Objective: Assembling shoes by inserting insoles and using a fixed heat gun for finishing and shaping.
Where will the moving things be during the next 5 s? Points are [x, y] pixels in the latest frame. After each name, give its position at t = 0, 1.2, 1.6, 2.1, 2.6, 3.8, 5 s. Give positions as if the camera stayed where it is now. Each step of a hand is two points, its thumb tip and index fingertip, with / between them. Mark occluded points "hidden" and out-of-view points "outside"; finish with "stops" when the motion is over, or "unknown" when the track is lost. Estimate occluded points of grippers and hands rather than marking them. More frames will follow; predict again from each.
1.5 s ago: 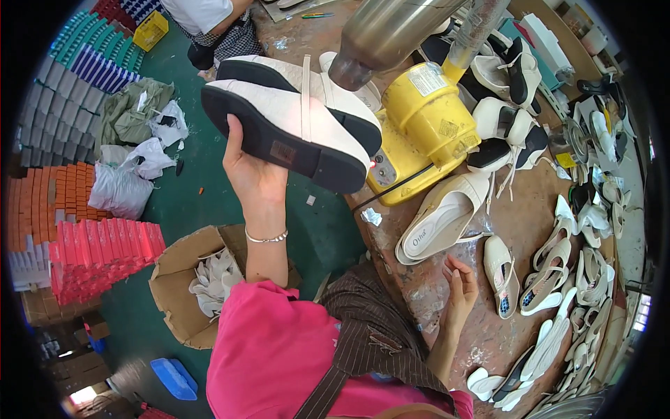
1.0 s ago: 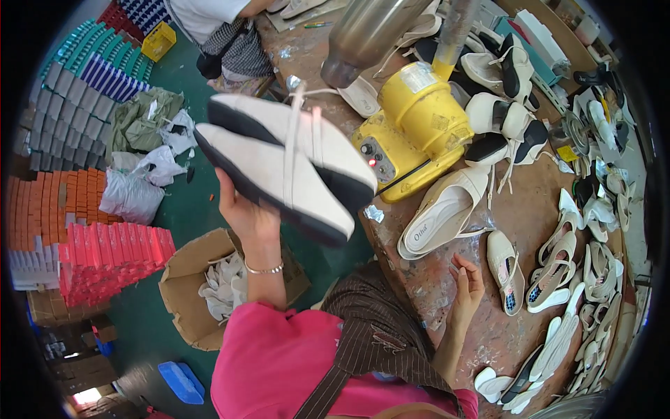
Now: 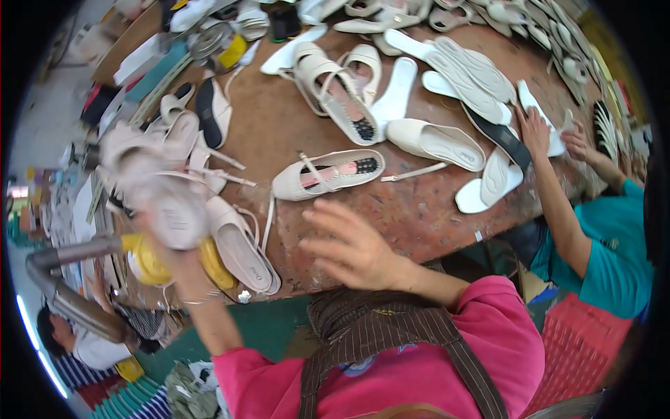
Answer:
pair of cream shoes with black soles: [157, 183] [172, 186] stops
cream strap shoe: [328, 174] [328, 174] [317, 187] [309, 204] [307, 210] [307, 210] [322, 204]
cream Otha insole: hidden hidden hidden hidden hidden [478, 145] [431, 224]
left hand: [148, 207]/[154, 190] [270, 263]/[239, 260] [318, 213]/[302, 190] [300, 233]/[292, 214] [358, 240]/[357, 223] [406, 219]/[391, 189] [321, 243]/[321, 234]
right hand: [328, 255]/[315, 235] [430, 142]/[438, 127] [456, 106]/[460, 96] [464, 111]/[461, 93] [449, 102]/[458, 78] [475, 173]/[478, 160] [451, 221]/[413, 196]

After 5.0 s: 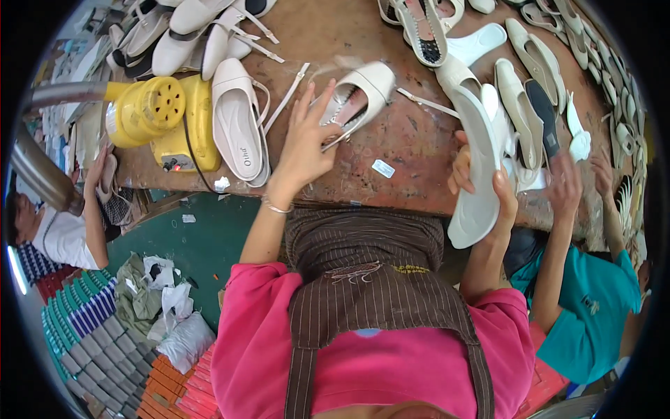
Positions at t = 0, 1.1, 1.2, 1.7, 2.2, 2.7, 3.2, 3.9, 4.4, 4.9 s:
cream strap shoe: [354, 103] [360, 149] [343, 149] [355, 152] [353, 156] [356, 159] [356, 127] [365, 114] [361, 114] [352, 108]
cream Otha insole: [476, 168] [427, 115] [410, 135] [357, 151] [354, 153] [357, 157] [355, 127] [363, 128] [360, 129] [351, 123]
left hand: [333, 145]/[338, 135] [344, 128]/[355, 107] [328, 112]/[333, 89] [301, 174]/[291, 157] [306, 167]/[296, 157] [296, 155]/[295, 160] [330, 188]/[324, 196] [365, 202]/[366, 175] [365, 200]/[366, 181] [361, 186]/[362, 169]
right hand: [505, 171]/[464, 132] [436, 153]/[436, 127] [414, 166]/[408, 146] [340, 171]/[334, 161] [336, 174]/[328, 163] [330, 190]/[313, 170] [378, 106]/[379, 79] [360, 142]/[360, 110] [352, 134]/[358, 105] [346, 114]/[352, 100]

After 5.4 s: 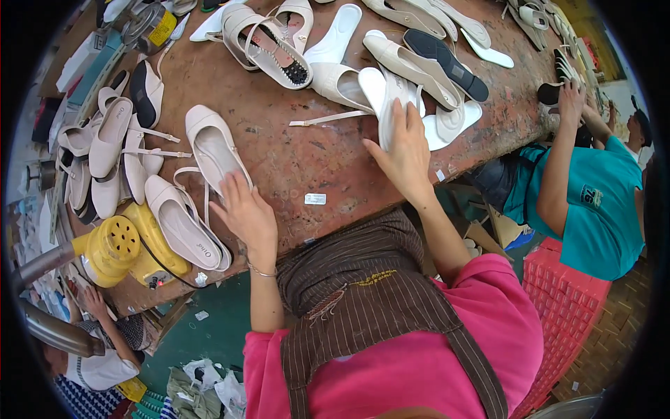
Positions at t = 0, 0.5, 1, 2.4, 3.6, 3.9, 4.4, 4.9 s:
cream strap shoe: [218, 155] [229, 178] stops
cream strap shoe: [411, 69] [411, 69] [400, 97] [217, 156] stops
cream strap shoe: [268, 48] [268, 48] [268, 48] [268, 48] [289, 206] [286, 213] stops
cream Otha insole: hidden [353, 158] [340, 187] [393, 119] [381, 142] [400, 141] [301, 201] [292, 210]
left hand: [255, 189]/[238, 170] [349, 152]/[354, 148] [315, 169]/[296, 149] [353, 198]/[350, 185] [253, 220]/[255, 202] [274, 191]/[277, 169] [268, 250]/[244, 243] [264, 243]/[244, 237]
right hand: [374, 139]/[394, 104] [362, 204]/[358, 167] [427, 123]/[428, 124] [394, 104]/[385, 102] [388, 112]/[358, 118] [400, 135]/[378, 123] [299, 221]/[283, 219] [283, 232]/[268, 227]

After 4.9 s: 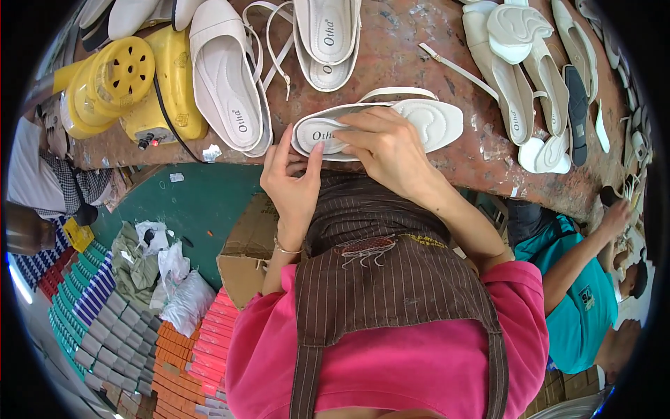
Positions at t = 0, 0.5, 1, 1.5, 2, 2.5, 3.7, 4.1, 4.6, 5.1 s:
cream strap shoe: [372, 130] [370, 134] [375, 124] [397, 90] [395, 85] [392, 84] outside outside stops
cream Otha insole: [378, 130] [377, 136] [379, 128] [405, 136] [395, 107] [393, 103] outside outside stops
cream Otha insole: hidden hidden hidden hidden hidden hidden [524, 35] [495, 118] [580, 245] [519, 185]
cream Otha insole: hidden hidden hidden hidden hidden hidden outside [462, 81] [550, 53] [506, 67]
left hand: [318, 146]/[295, 126] [303, 129]/[299, 133] [304, 128]/[301, 138] [409, 192]/[406, 171] [403, 186]/[405, 161] [403, 182]/[406, 164] [339, 29]/[321, 19] [461, 58]/[459, 76] outside outside
right hand: [355, 149]/[342, 134] [349, 153]/[333, 136] [372, 146]/[360, 136] [409, 150]/[410, 135] [394, 119]/[391, 84] [388, 98]/[400, 67] [528, 71]/[531, 27] [491, 97]/[482, 81] [593, 292]/[588, 301] [547, 170]/[523, 135]

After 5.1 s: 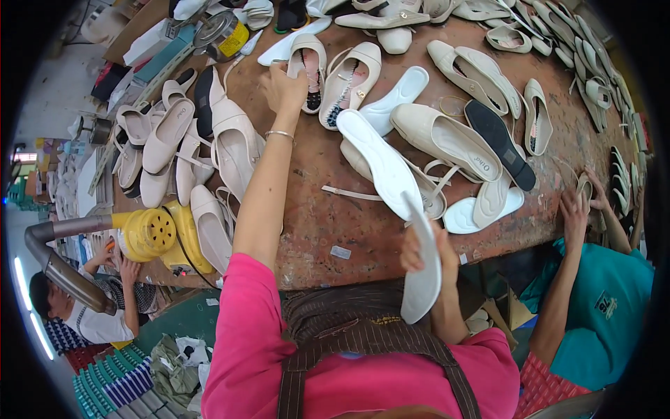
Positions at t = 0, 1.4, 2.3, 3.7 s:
cream strap shoe: [308, 71] [302, 262] [311, 265] [308, 236]
cream Otha insole: [422, 260] [336, 253] [324, 261] [328, 274]
left hand: [305, 76]/[292, 71] [297, 250]/[293, 233] [283, 273]/[281, 268] [309, 235]/[302, 238]
right hand: [444, 233]/[416, 215] [330, 270]/[320, 264] [305, 282]/[297, 276] [347, 297]/[316, 273]

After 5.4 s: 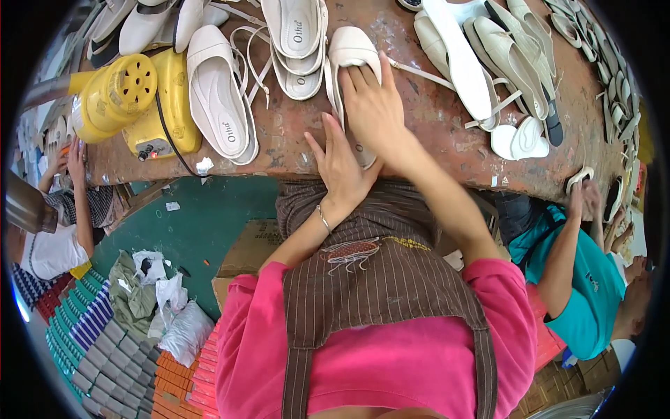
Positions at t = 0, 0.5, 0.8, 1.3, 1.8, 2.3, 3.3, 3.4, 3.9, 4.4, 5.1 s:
cream strap shoe: [354, 89] [351, 76] [349, 95] outside [284, 26] stops
cream strap shoe: hidden hidden outside outside outside [375, 108] [345, 133] [344, 134] [344, 135] [358, 107] [368, 93]
cream Otha insole: [359, 110] [354, 92] [346, 110] outside [287, 28] stops
cream Otha insole: [460, 58] [460, 58] [460, 58] [502, 62] [505, 121] [505, 123] [348, 136] [347, 137] [347, 138] [359, 107] [364, 108]
left hand: [381, 154]/[330, 116] [377, 150]/[327, 113] [358, 156]/[338, 132] [301, 40]/[289, 19] [421, 5]/outside [335, 145]/[331, 135] [302, 154]/[280, 134] [297, 146]/[281, 136] [278, 132]/[277, 144] [330, 159]/[321, 169] [381, 180]/[386, 155]
right hand: [337, 117]/[344, 83] [336, 77]/[345, 58] [372, 87]/[368, 65] [511, 86]/[510, 66] [533, 118]/[502, 88] [526, 125]/[495, 102] [325, 150]/[317, 139] [323, 151]/[315, 139] [319, 164]/[304, 149] [380, 77]/[381, 62] [366, 114]/[366, 94]

